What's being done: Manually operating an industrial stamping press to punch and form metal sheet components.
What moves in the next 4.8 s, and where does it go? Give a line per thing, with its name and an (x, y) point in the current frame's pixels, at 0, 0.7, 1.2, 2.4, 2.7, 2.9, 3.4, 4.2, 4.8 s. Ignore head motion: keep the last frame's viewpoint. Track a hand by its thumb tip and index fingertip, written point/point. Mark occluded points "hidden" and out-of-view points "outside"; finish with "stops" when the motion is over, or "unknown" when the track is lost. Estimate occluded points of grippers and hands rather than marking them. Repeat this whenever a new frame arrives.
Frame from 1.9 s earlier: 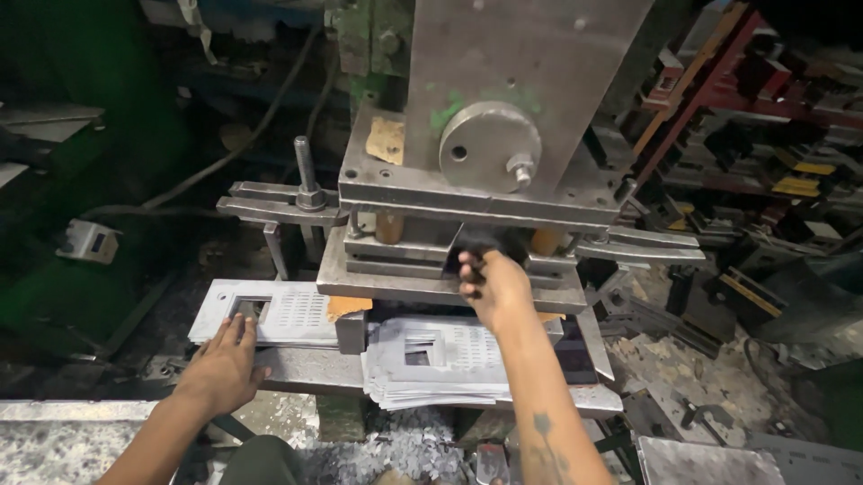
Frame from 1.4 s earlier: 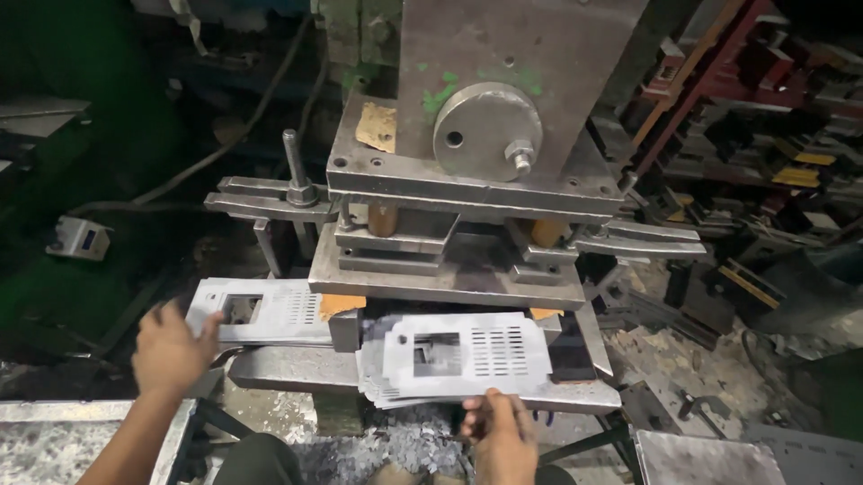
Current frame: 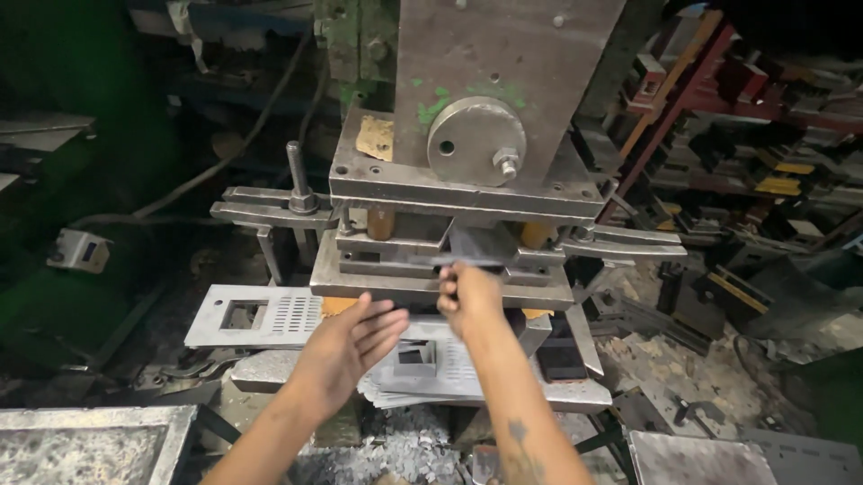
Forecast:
white slotted metal plate: (461, 252) (463, 240) (462, 239) (442, 358) stops
white slotted metal plate: (270, 315) (270, 315) (270, 315) (259, 323) (226, 362) (297, 376) (447, 277) (460, 236) (465, 236)
left hand: (361, 296)/(391, 302) (280, 368)/(245, 326) (280, 366)/(247, 326) (235, 355)/(232, 335) (185, 413)/(184, 394) (258, 445)/(259, 411) (296, 338)/(296, 311) (260, 378)/(252, 326) (276, 384)/(256, 327)
right hand: (460, 264)/(452, 264) (468, 264)/(460, 250) (467, 262)/(458, 252) (464, 387)/(452, 395) (434, 409)/(423, 416) (368, 456)/(366, 413) (467, 291)/(470, 299) (477, 256)/(464, 248) (466, 266)/(451, 254)

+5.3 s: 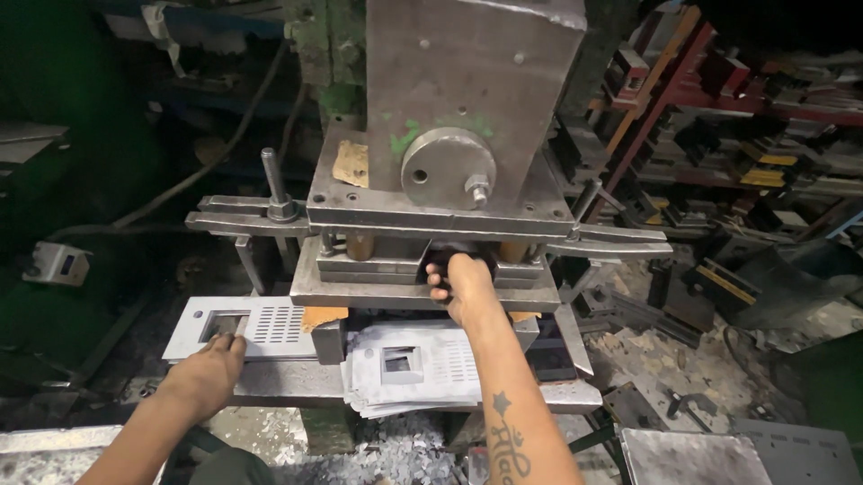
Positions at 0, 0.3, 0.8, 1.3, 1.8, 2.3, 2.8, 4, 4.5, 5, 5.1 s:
white slotted metal plate: (448, 251) (450, 250) (428, 366) (424, 363) (424, 363) (424, 363) (424, 363) (424, 363) hidden hidden hidden
white slotted metal plate: (252, 327) (252, 327) (230, 337) (318, 395) (441, 271) (446, 244) (443, 241) (442, 251) (431, 361) (423, 361) (423, 361)
white slotted metal plate: hidden hidden (250, 324) (250, 324) (250, 324) (250, 324) (250, 324) (250, 324) (250, 324) (216, 359) (196, 403)
left hand: (227, 368)/(234, 342) (221, 359)/(228, 343) (206, 370)/(212, 353) (279, 450)/(292, 433) (269, 360)/(255, 322) (259, 391)/(249, 341) (261, 396)/(250, 341) (250, 387)/(250, 339) (213, 362)/(241, 337) (194, 395)/(218, 371) (163, 454)/(186, 428)
right hand: (449, 269)/(436, 258) (457, 265)/(446, 260) (459, 395)/(448, 396) (346, 456)/(345, 422) (472, 286)/(464, 285) (448, 264)/(429, 262) (449, 267)/(437, 260) (456, 266)/(449, 248) (462, 393)/(456, 396) (447, 403)/(433, 422) (419, 425)/(409, 431)

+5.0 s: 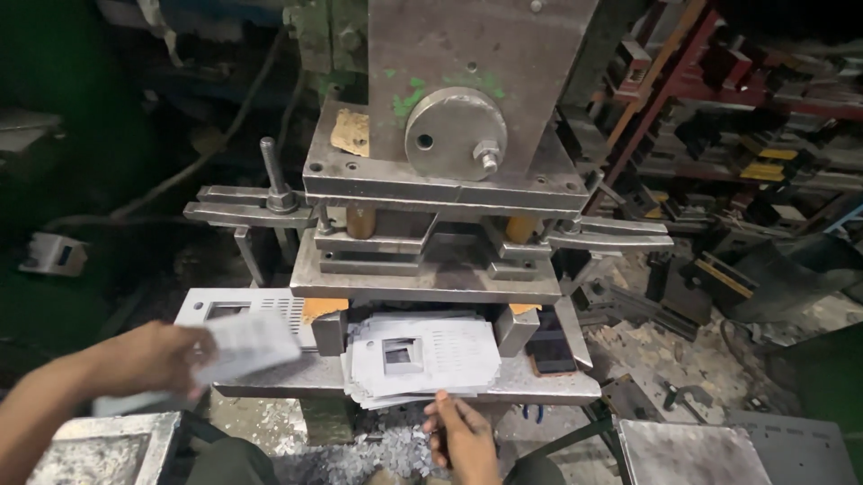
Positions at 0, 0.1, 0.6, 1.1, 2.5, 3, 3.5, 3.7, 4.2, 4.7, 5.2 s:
white slotted metal plate: (209, 353) (188, 399) (377, 343) (449, 245) (446, 232) (443, 239) (425, 282) (418, 346) (416, 357) stops
white slotted metal plate: (252, 303) (252, 303) (252, 303) (252, 303) (252, 303) (252, 303) (252, 303) (255, 317) (201, 360) (389, 345) (447, 244)
left hand: (189, 389)/(212, 364) (157, 448)/(181, 422) (312, 390)/(322, 347) (254, 377)/(239, 325) (252, 379)/(242, 326) (220, 360)/(239, 327) (227, 356)/(236, 327) (228, 350)/(239, 324) (165, 429)/(191, 373) (360, 397)/(367, 351) (260, 381)/(249, 328)
right hand: (444, 395)/(429, 414) (415, 416)/(405, 423) (420, 372)/(409, 369) (455, 274)/(449, 272) (443, 250)/(431, 250) (447, 261)/(431, 251) (454, 306)/(453, 308) (452, 378)/(445, 384) (446, 385)/(431, 404) (416, 377)/(411, 369) (466, 267)/(460, 262)

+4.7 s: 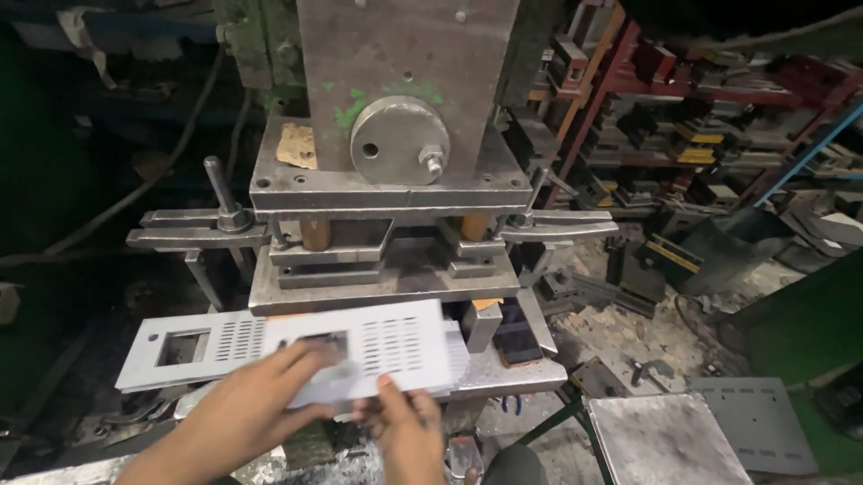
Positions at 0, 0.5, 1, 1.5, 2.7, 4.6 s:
white slotted metal plate: (353, 353) (404, 248) (404, 237) (406, 236) (405, 236) (380, 358)
white slotted metal plate: (213, 345) (213, 345) (213, 345) (213, 345) (213, 345) (280, 405)
left hand: (330, 409)/(335, 362) (228, 408)/(212, 354) (223, 411)/(212, 355) (226, 406)/(214, 355) (220, 409)/(211, 354) (244, 474)/(272, 434)
right hand: (387, 383)/(382, 376) (427, 270)/(421, 265) (405, 262)/(387, 267) (415, 263)/(400, 253) (408, 261)/(394, 257) (308, 457)/(311, 413)

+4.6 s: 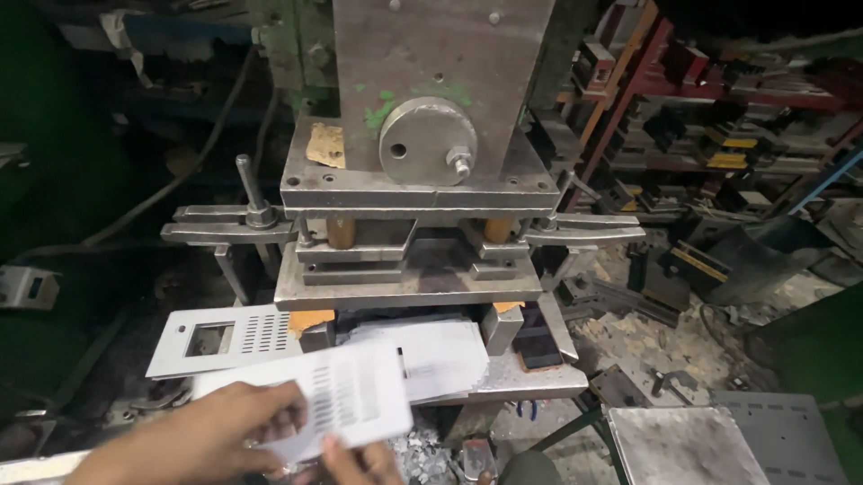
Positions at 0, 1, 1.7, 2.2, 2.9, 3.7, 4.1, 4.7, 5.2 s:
white slotted metal plate: (305, 401) (425, 237) (427, 237) (426, 246) (413, 356) (400, 359) stops
white slotted metal plate: (236, 337) (236, 337) (236, 337) (236, 337) (236, 337) (271, 433) (401, 309) (429, 239) (429, 237)
left hand: (268, 467)/(296, 429) (244, 406)/(232, 348) (250, 410)/(238, 348) (245, 409)/(237, 347) (207, 371)/(225, 350) outside/(272, 450) (284, 358)/(272, 323) (252, 407)/(247, 355) (250, 406)/(247, 353)
right hand: (330, 453)/(333, 410) (425, 261)/(408, 261) (434, 263)/(420, 256) (435, 264)/(422, 253) (448, 387)/(441, 390) unknown

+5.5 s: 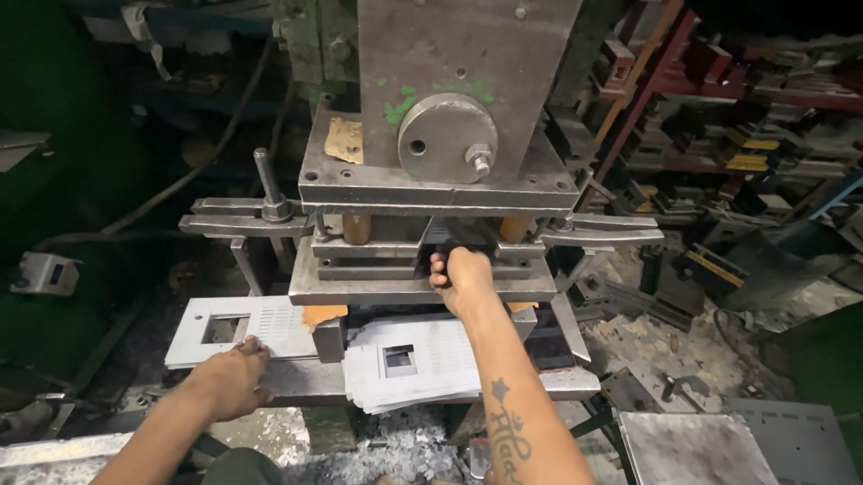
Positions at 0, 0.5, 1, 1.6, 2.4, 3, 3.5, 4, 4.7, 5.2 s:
white slotted metal plate: (445, 236) (446, 236) (444, 243) (435, 350) (419, 358) stops
white slotted metal plate: (251, 329) (251, 329) (251, 329) (251, 329) (287, 401) (436, 253) (444, 235) (444, 233) (447, 242) (427, 298)
left hand: (263, 397)/(261, 349) (264, 396)/(259, 349) (262, 393)/(260, 351) (245, 365)/(250, 329) (257, 462)/(275, 422) (279, 381)/(255, 341) (268, 403)/(254, 347) (268, 391)/(254, 346) (260, 387)/(254, 345) (241, 374)/(248, 342)
right hand: (452, 261)/(443, 248) (452, 246)/(443, 251) (453, 261)/(441, 249) (470, 381)/(464, 381) (344, 459)/(348, 447) (468, 281)/(460, 282) (439, 260)/(424, 270) (446, 260)/(431, 254) (447, 263)/(430, 256) (453, 328)/(447, 332)

